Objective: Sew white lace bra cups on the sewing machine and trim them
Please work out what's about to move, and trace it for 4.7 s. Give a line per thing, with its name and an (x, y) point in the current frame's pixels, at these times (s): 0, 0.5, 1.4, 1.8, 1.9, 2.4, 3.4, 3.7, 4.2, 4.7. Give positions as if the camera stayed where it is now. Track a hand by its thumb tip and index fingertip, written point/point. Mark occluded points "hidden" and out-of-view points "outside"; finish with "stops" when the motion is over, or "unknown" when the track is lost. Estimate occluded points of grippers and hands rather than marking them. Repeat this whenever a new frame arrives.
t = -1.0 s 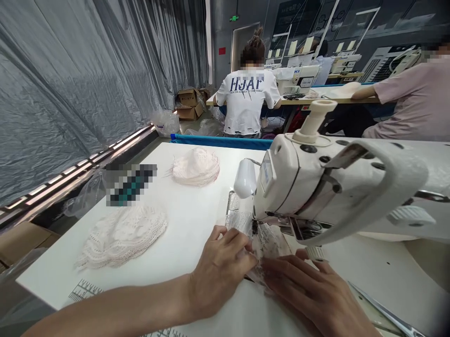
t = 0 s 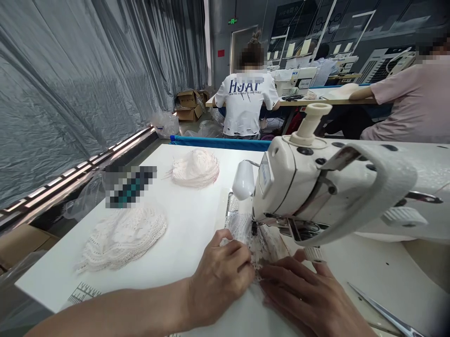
white lace bra cup: (258, 246) (258, 241) (253, 228) (257, 230) (256, 230) (251, 229) stops
left hand: (247, 258)/(249, 270) (254, 262)/(254, 269) (251, 242)/(253, 247) (244, 242)/(246, 256) (244, 242)/(246, 255) (247, 247)/(248, 258) (244, 230)/(248, 239) (242, 229)/(248, 239) (250, 238)/(257, 242) (250, 240)/(257, 244)
right hand: (270, 285)/(265, 286) (273, 300)/(261, 265) (276, 270)/(268, 246) (290, 263)/(286, 259) (286, 268)/(282, 262) (277, 280)/(266, 250) (276, 260)/(262, 246) (285, 257)/(265, 250) (285, 266)/(268, 257) (296, 255)/(281, 253)

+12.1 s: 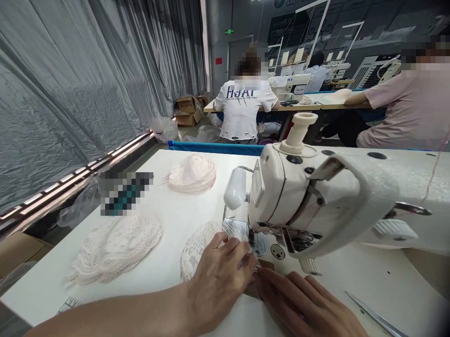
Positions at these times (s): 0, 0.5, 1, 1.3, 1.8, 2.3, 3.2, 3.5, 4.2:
white lace bra cup: (212, 245) (214, 237) (217, 224) (218, 224) (218, 225) (218, 223) (195, 240) (189, 303) hidden
left hand: (252, 263)/(253, 261) (250, 256)/(251, 260) (244, 242)/(250, 246) (248, 251)/(251, 255) (249, 252)/(250, 259) (247, 250)/(247, 259) (221, 269)/(231, 261) (227, 283)/(230, 261) outside

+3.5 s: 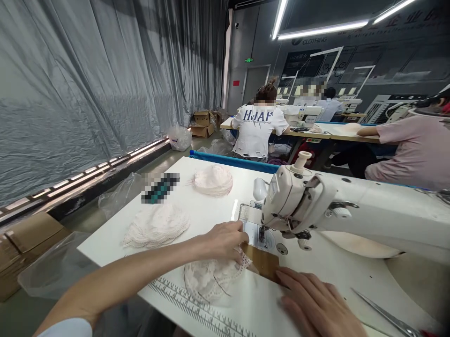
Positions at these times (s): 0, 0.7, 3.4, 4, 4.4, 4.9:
white lace bra cup: (213, 276) outside hidden hidden hidden hidden
left hand: (243, 265)/(246, 251) (205, 300)/(185, 320) unknown
right hand: (284, 303)/(276, 278) outside unknown

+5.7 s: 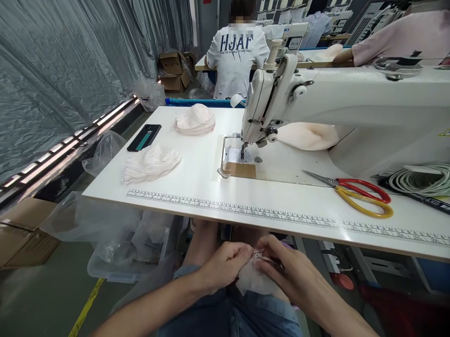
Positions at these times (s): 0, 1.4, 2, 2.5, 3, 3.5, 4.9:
white lace bra cup: (256, 274) (256, 267) (254, 292) (258, 289) (256, 291) (247, 287) (252, 289)
left hand: (258, 247)/(261, 265) (243, 264)/(254, 251) (249, 272)/(249, 286) (251, 296)/(249, 282) (259, 297)/(246, 286) (254, 299)/(250, 289) (248, 303)/(242, 288)
right hand: (262, 258)/(257, 255) (264, 254)/(272, 266) (263, 289)/(256, 281) (263, 278)/(270, 286) (262, 287)/(267, 293) (260, 287)/(263, 295) (264, 288)/(270, 298)

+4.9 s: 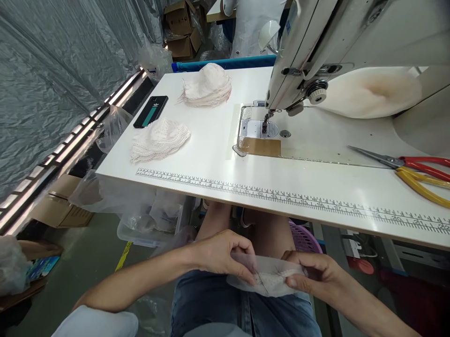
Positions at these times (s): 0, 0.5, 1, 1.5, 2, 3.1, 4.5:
left hand: (264, 292)/(256, 273) (267, 291)/(260, 282) (273, 288)/(264, 278) (272, 294)/(261, 277) (274, 283)/(258, 274) (267, 280)/(260, 274) (271, 280)/(266, 271)
right hand: (283, 277)/(289, 287) (282, 281)/(288, 289) (275, 284)/(282, 288) (270, 275)/(274, 287) (275, 279)/(280, 284) (274, 272)/(273, 273) (278, 264)/(278, 266)

